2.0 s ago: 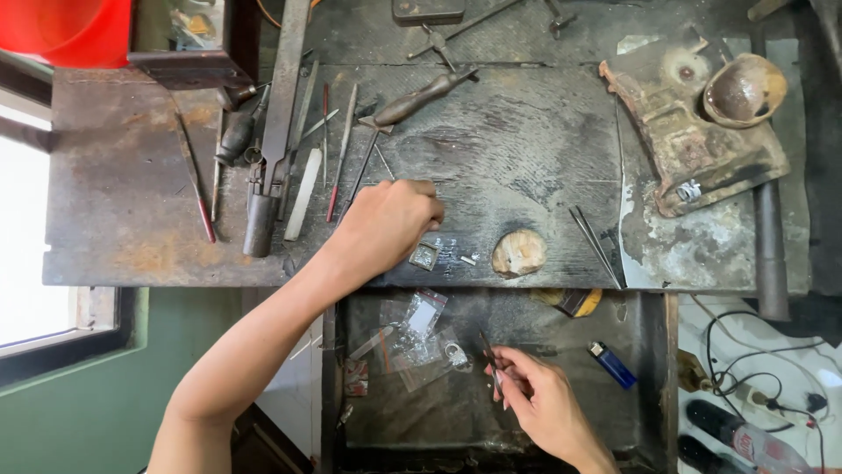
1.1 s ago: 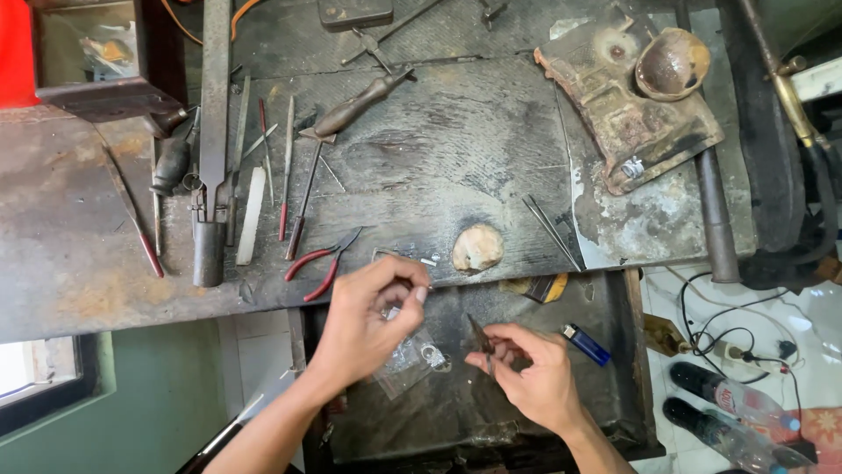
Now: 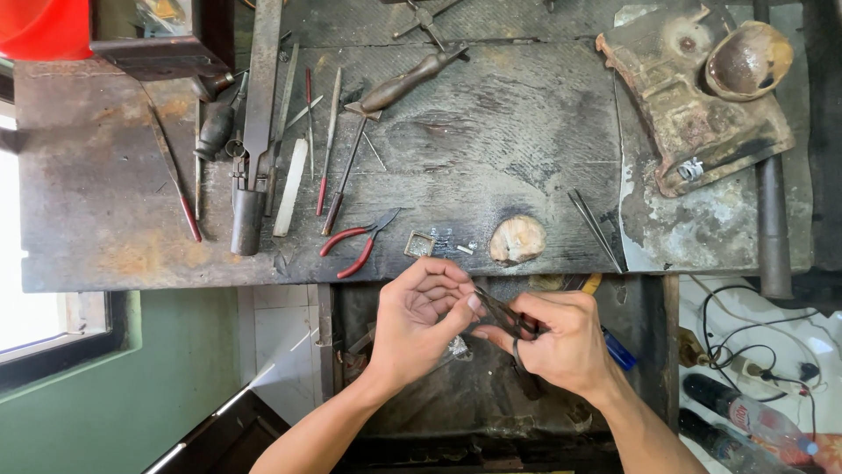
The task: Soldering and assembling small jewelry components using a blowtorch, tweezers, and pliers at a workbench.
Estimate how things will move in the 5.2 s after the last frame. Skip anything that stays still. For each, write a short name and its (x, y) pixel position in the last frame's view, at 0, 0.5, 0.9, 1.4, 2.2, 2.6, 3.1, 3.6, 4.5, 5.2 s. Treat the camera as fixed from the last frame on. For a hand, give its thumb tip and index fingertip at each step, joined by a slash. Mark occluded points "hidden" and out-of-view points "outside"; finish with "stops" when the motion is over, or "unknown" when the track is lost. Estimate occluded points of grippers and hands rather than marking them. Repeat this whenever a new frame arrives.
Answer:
dark metal scissors: (508, 320) (507, 320) (506, 322) (505, 327) (496, 318) (499, 334) (504, 361) stops
metal tweezers: (595, 230) (595, 230) (595, 230) (595, 230) (595, 230) (595, 230) (595, 230) (595, 230) (462, 299) (439, 272)
left hand: (476, 301)/(465, 283) (472, 303)/(470, 277) (472, 301)/(464, 276) (462, 304)/(480, 295) (424, 303)/(439, 259) (431, 295)/(450, 259) (400, 277)/(410, 234) (377, 259)/(385, 218) (370, 269)/(365, 255) (376, 269)/(371, 255)
right hand: (474, 335)/(519, 331) (475, 334)/(517, 329) (471, 335)/(527, 335) (471, 344)/(525, 340) (470, 318)/(517, 331) (476, 338)/(519, 351) (493, 379)/(522, 357) (589, 261)/(595, 247) (464, 313)/(472, 306) (441, 278)/(446, 274)

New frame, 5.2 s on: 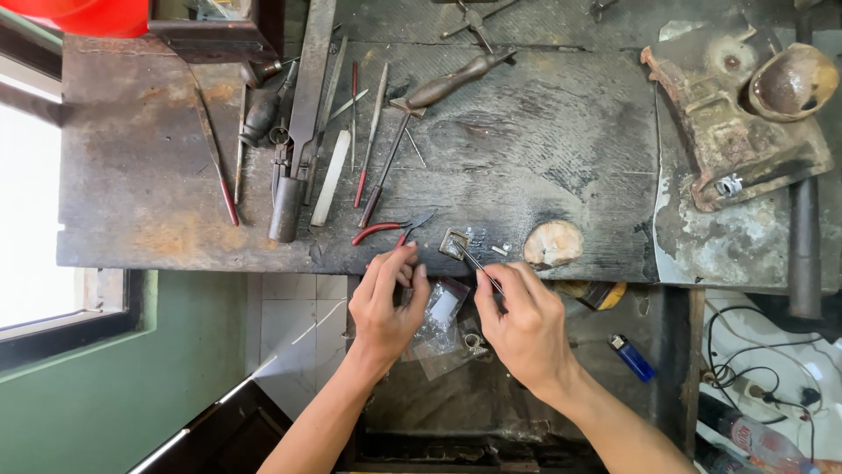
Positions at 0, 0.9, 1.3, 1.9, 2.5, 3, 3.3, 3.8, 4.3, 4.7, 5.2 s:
metal tweezers: (480, 270) (480, 258) (732, 258) (769, 232) (767, 230) (773, 232) (772, 231) (766, 233) (762, 230) (631, 254) (584, 232)
left hand: (415, 263)/(414, 249) (437, 263)/(437, 242) (443, 261)/(438, 245) (435, 257)/(434, 243) (434, 258)/(431, 245) (434, 258)/(433, 245) (434, 258)/(433, 245) (433, 259)/(432, 246) (434, 259)/(432, 247) (433, 259)/(434, 247) (461, 279)/(459, 271)
right hand: (480, 276)/(486, 272) (475, 257)/(479, 257) (732, 255)/(734, 259) (765, 226)/(767, 231) (766, 223)/(766, 229) (773, 227)/(770, 235) (772, 226)/(767, 234) (770, 227)/(767, 235) (768, 226)/(766, 234) (619, 258)/(645, 237) outside

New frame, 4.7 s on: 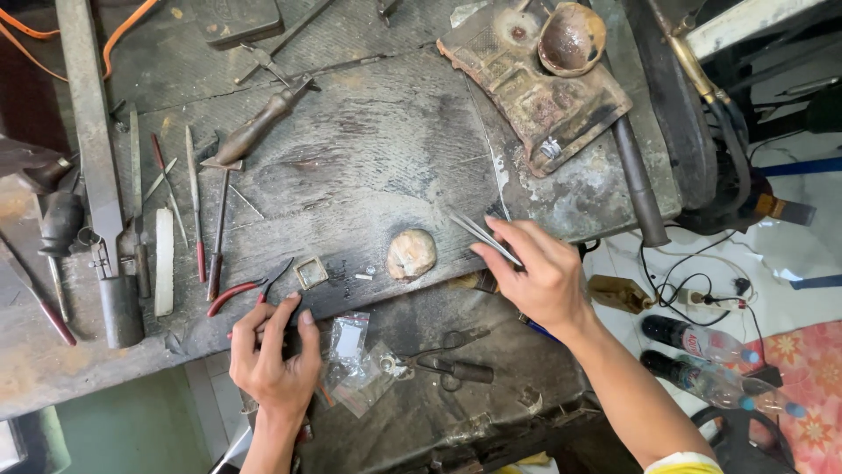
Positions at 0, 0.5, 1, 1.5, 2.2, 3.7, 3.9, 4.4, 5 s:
metal tweezers: (489, 240) (442, 230) stops
blue lighter: (533, 324) (533, 324) (533, 324) (533, 324) (558, 413) (616, 190) (607, 245) (489, 330) (489, 330)
brass blowtorch: (672, 36) (672, 36) (699, 49) (696, 285) (662, 277) (639, 277) (621, 272) (616, 269) (635, 261)
left hand: (297, 309)/(293, 297) (316, 325)/(308, 321) (552, 388)/(559, 362) (665, 338)/(674, 344) (647, 332)/(636, 345) (640, 346)/(635, 367) (631, 342)/(629, 364) (635, 352)/(625, 335) (633, 405)/(612, 350)
right hand: (475, 249)/(488, 224) (749, 151)/(773, 137) (709, 112)/(735, 126) (730, 393)/(746, 396) (551, 421)/(550, 409) (604, 188)/(617, 182) (595, 258)/(590, 246) (626, 281)/(614, 267) (637, 321)/(650, 301)

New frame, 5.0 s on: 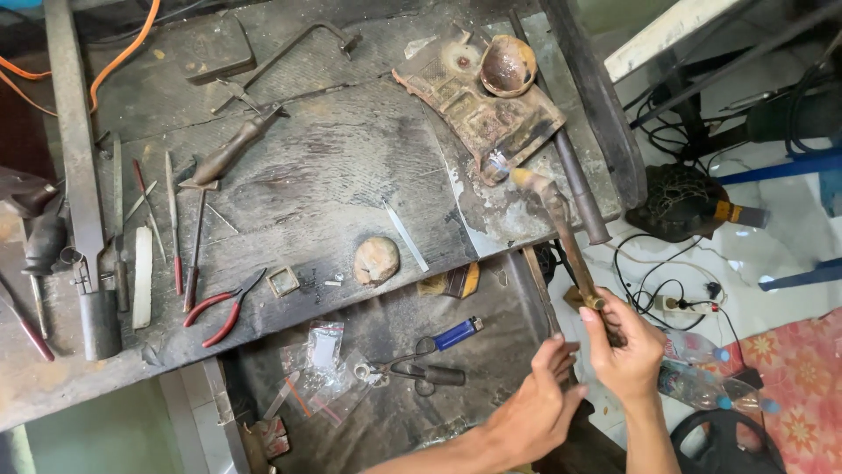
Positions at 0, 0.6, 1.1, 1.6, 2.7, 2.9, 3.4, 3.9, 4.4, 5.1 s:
left hand: (586, 389)/(565, 339) (441, 358)/(449, 329) (425, 355)/(414, 356) (419, 355)/(423, 343) (418, 351)/(422, 341) (418, 352)/(422, 339) (417, 351)/(421, 339) (414, 351)/(422, 339) (412, 352)/(422, 339) (407, 351)/(422, 340)
right hand: (587, 312)/(597, 293) (603, 297)/(613, 291) stops

